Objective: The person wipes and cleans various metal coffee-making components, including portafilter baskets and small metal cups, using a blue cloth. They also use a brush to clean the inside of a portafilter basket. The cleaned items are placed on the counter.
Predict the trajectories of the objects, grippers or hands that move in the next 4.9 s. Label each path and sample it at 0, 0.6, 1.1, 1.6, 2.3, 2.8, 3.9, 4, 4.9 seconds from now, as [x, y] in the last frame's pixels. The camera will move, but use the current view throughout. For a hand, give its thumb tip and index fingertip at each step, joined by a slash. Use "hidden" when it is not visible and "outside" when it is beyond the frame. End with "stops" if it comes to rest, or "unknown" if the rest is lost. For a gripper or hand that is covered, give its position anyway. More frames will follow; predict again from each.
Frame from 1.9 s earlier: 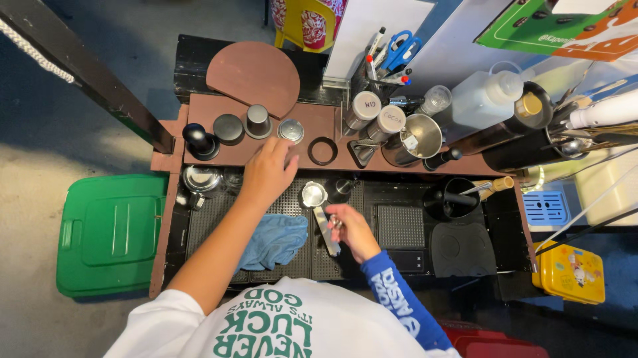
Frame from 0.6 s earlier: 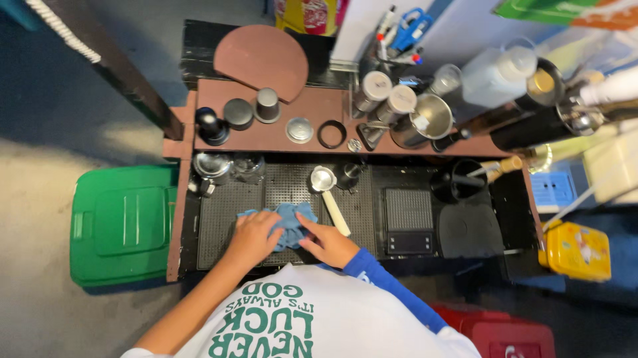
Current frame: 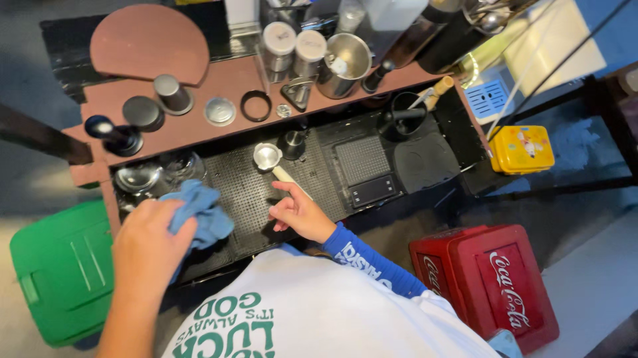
blue cloth: [201, 214] [176, 247] stops
black-handled brush with white bristles: hidden hidden hidden hidden outside [365, 180] [146, 199] [113, 234] [188, 275]
black-handled steel coffee tamper: [115, 135] [115, 135] [115, 135] [115, 135] [115, 135] [115, 135] [77, 222] [68, 218] [96, 229]
left hand: [194, 223]/[182, 207] [326, 195]/[324, 192] [325, 199]/[331, 196] [285, 219]/[298, 215] [348, 204]/[338, 191] [347, 198]/[343, 207] [41, 229]/[29, 241] [31, 231]/[20, 248] [80, 259]/[52, 265]
right hand: [276, 211]/[273, 187] [379, 171]/[396, 143] [540, 9]/outside outside outside [383, 191]/[371, 168] [173, 221]/[148, 212] [149, 256]/[123, 253] [179, 267]/[183, 272]

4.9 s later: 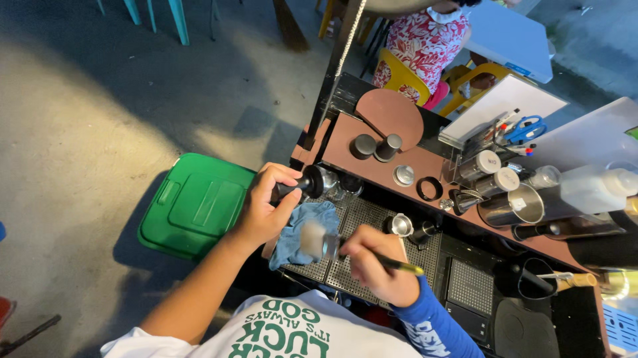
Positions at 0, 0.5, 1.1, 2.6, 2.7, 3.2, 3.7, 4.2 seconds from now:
black-handled brush with white bristles: [354, 251] [405, 202] [394, 264] [392, 212] [373, 238] [363, 259] [369, 241] [376, 259]
black-handled steel coffee tamper: [304, 184] [330, 189] [330, 186] [301, 205] [298, 201] [299, 199] [303, 197] [316, 182]
left hand: [299, 193]/[291, 185] [317, 216]/[320, 211] [324, 197]/[316, 187] [281, 161]/[283, 182] [281, 160]/[284, 182] [278, 159]/[286, 177] [284, 162]/[292, 179] [293, 163]/[300, 175]
right hand: [354, 241]/[351, 246] [419, 222]/[401, 216] [396, 250]/[386, 263] [386, 219]/[390, 211] [376, 239]/[379, 229] [360, 267]/[362, 258] [369, 257]/[372, 244] [370, 269]/[370, 261]

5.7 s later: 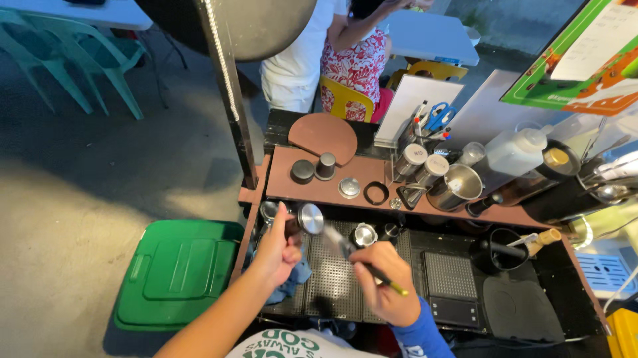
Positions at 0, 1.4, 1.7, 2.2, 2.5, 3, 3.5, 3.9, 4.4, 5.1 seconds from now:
black-handled brush with white bristles: [359, 259] [401, 243] [407, 257] [426, 251] [405, 242] [410, 231] [406, 264] [430, 231] [444, 227] [418, 229]
black-handled steel coffee tamper: [305, 221] [325, 249] [338, 252] [353, 250] [333, 241] [341, 244] [347, 229] [356, 236] [354, 232] [349, 232]
left hand: [281, 207]/[293, 221] [314, 230]/[308, 239] [336, 236]/[332, 244] [339, 229]/[338, 241] [332, 226]/[332, 240] [337, 229]/[337, 242] [355, 236]/[361, 249] [365, 241]/[366, 254] [363, 236]/[364, 247] [345, 218]/[347, 231]
right hand: [361, 265]/[356, 259] [402, 245]/[397, 249] [422, 256]/[414, 256] [434, 244]/[426, 247] [422, 245]/[414, 243] [413, 237]/[409, 232] [409, 269]/[405, 260] [432, 238]/[430, 231] [441, 233]/[437, 230] [425, 240]/[421, 232]

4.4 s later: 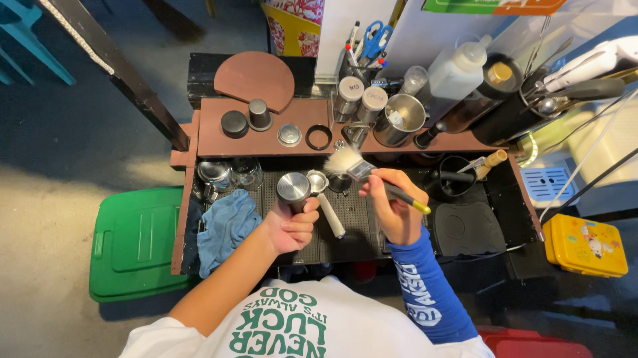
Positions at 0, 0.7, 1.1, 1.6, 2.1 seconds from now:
black-handled brush with white bristles: [372, 177] [348, 182] [361, 186] [358, 210] [343, 227]
left hand: [305, 193]/[305, 205] [283, 177]/[288, 190] [280, 178]/[285, 188] [285, 182]/[282, 195] [275, 183]/[272, 197]
right hand: [369, 184]/[365, 181] [356, 193]/[352, 185] [370, 205]/[365, 197] [369, 210]/[362, 206] [352, 220]/[349, 218]

